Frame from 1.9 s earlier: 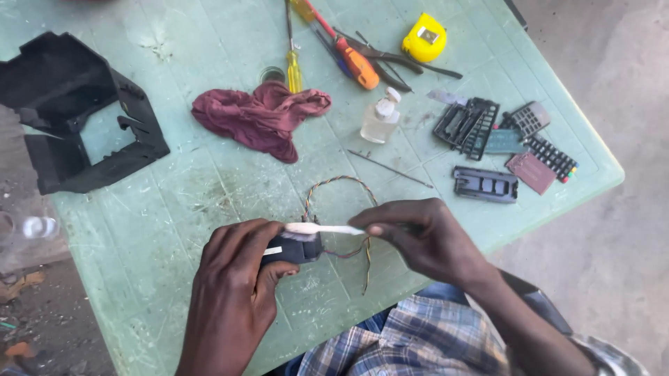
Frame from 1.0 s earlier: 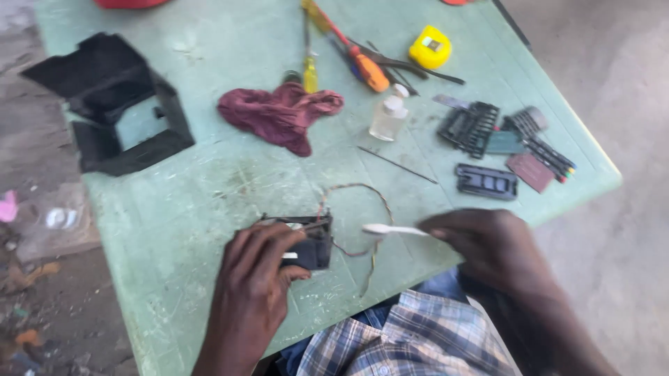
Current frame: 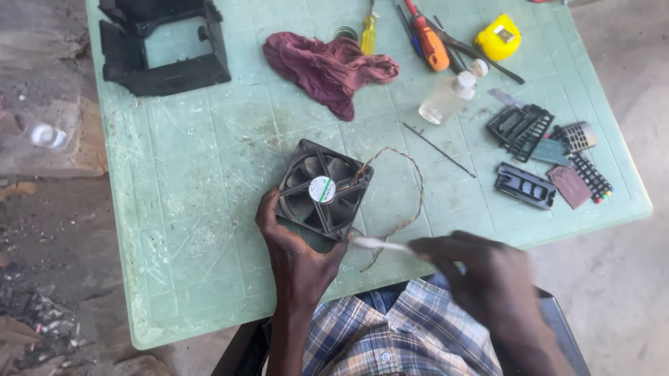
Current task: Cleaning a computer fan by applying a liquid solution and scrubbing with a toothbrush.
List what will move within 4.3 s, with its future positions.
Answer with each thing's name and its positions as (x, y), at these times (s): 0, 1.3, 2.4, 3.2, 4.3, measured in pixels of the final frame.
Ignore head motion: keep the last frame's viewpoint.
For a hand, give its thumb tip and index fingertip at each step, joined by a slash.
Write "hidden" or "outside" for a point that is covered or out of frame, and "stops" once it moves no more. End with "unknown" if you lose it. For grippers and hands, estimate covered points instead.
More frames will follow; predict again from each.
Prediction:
white toothbrush: (402, 249) (357, 217) (422, 216) (370, 215) (352, 236)
left hand: (352, 231)/(274, 192) (347, 232)/(272, 189) (347, 228)/(273, 188) (330, 249)/(272, 186) (329, 252)/(269, 186)
right hand: (423, 250)/(409, 242) (380, 206)/(363, 212) (441, 230)/(434, 219) (400, 222)/(380, 213) (399, 237)/(390, 249)

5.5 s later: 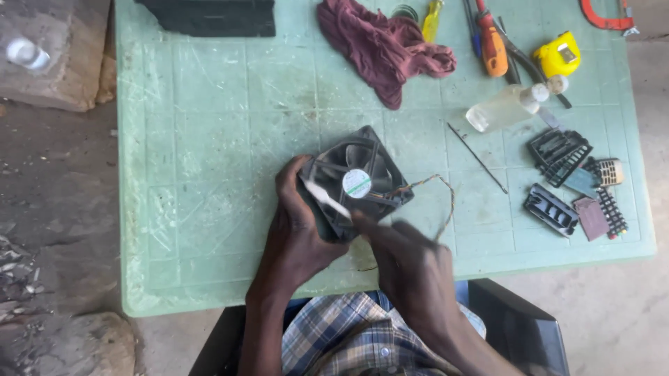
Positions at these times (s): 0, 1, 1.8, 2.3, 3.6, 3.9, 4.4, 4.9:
black computer fan: (355, 185) (352, 191) (354, 186) (354, 188) (352, 191) (355, 192) (362, 198) (360, 197)
white toothbrush: (343, 211) (382, 190) (333, 188) (373, 176) (415, 189) (389, 192) (443, 208) (404, 195)
left hand: (361, 237)/(303, 162) (356, 242)/(301, 166) (354, 238)/(300, 163) (353, 245)/(301, 165) (343, 246)/(304, 163) (347, 248)/(305, 163) (368, 252)/(306, 188) (377, 244)/(307, 196)
right hand: (372, 241)/(358, 220) (404, 211)/(391, 194) (353, 227)/(334, 199) (393, 192)/(378, 181) (446, 200)/(429, 188) (419, 204)/(402, 190) (466, 246)/(453, 218) (425, 231)/(414, 202)

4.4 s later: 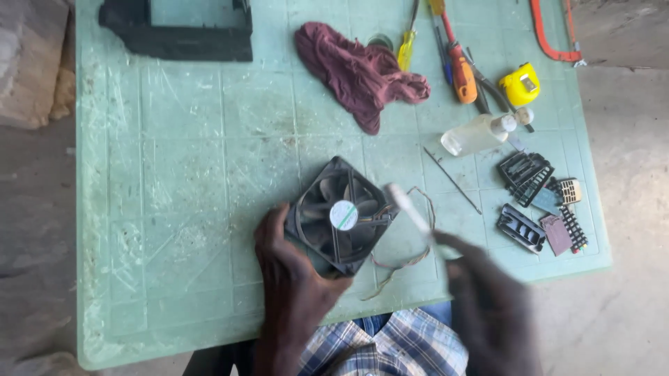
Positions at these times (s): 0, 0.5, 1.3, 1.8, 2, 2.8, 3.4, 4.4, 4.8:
black computer fan: (342, 216) (340, 215) (342, 210) (340, 211) (340, 212) (344, 217) (342, 216) (338, 203) (335, 203)
white toothbrush: (423, 226) (384, 213) (359, 184) (383, 194) (404, 248) (352, 227) (423, 234) (404, 219) (403, 221)
left hand: (349, 269)/(284, 209) (358, 261)/(286, 217) (358, 255)/(290, 214) (360, 258)/(290, 217) (361, 261)/(290, 218) (371, 249)/(294, 215) (369, 255)/(294, 216) (362, 243)/(292, 208) (362, 243)/(293, 212)
right hand: (447, 264)/(433, 235) (406, 249)/(395, 220) (379, 233)/(365, 198) (398, 247)/(389, 207) (429, 287)/(410, 258) (390, 258)/(368, 232) (458, 269)/(438, 241) (422, 259)/(412, 228) (418, 256)/(407, 224)

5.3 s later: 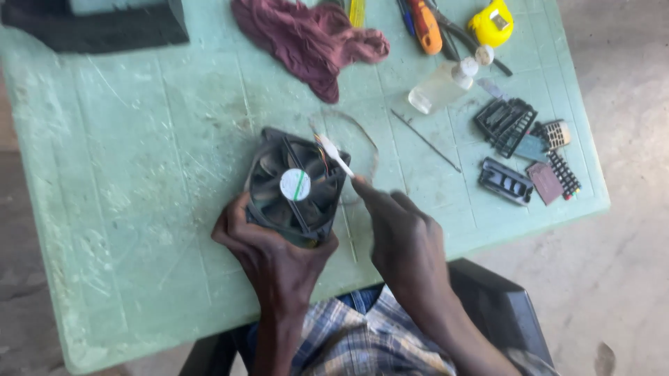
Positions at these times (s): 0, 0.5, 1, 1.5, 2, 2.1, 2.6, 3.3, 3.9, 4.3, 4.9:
black computer fan: (295, 187) (295, 190) (293, 187) (294, 186) (294, 185) (295, 189) (297, 184) (292, 193) (270, 200) (275, 191) (289, 201)
white toothbrush: (349, 172) (365, 188) (381, 194) (380, 189) (365, 177) (357, 187) (356, 202) (438, 243) (355, 263) (430, 238) (383, 257)
left hand: (324, 229)/(247, 203) (323, 228)/(249, 202) (325, 231)/(251, 204) (326, 227)/(254, 203) (328, 226)/(261, 205) (330, 222)/(262, 206) (327, 225)/(266, 208) (295, 250)/(223, 177) (291, 263)/(272, 146) (340, 252)/(345, 208) (291, 254)/(297, 231)
right hand: (380, 218)/(361, 187) (390, 219)/(367, 190) (406, 222)/(389, 200) (401, 222)/(386, 196) (376, 219)/(367, 189) (377, 226)/(366, 196) (377, 251)/(358, 221) (465, 274)/(442, 247) (384, 278)/(354, 267) (453, 276)/(423, 249) (404, 278)/(382, 253)

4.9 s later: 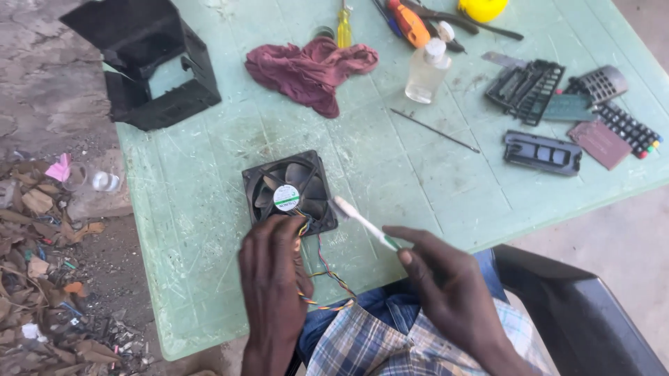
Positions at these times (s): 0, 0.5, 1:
white toothbrush: (382, 237) (339, 172) (307, 165)
left hand: (295, 242)/(299, 223) (311, 238)/(314, 222) (330, 231)/(314, 211)
right hand: (401, 254)/(384, 235) (366, 201)/(345, 178) (342, 187)/(317, 166)

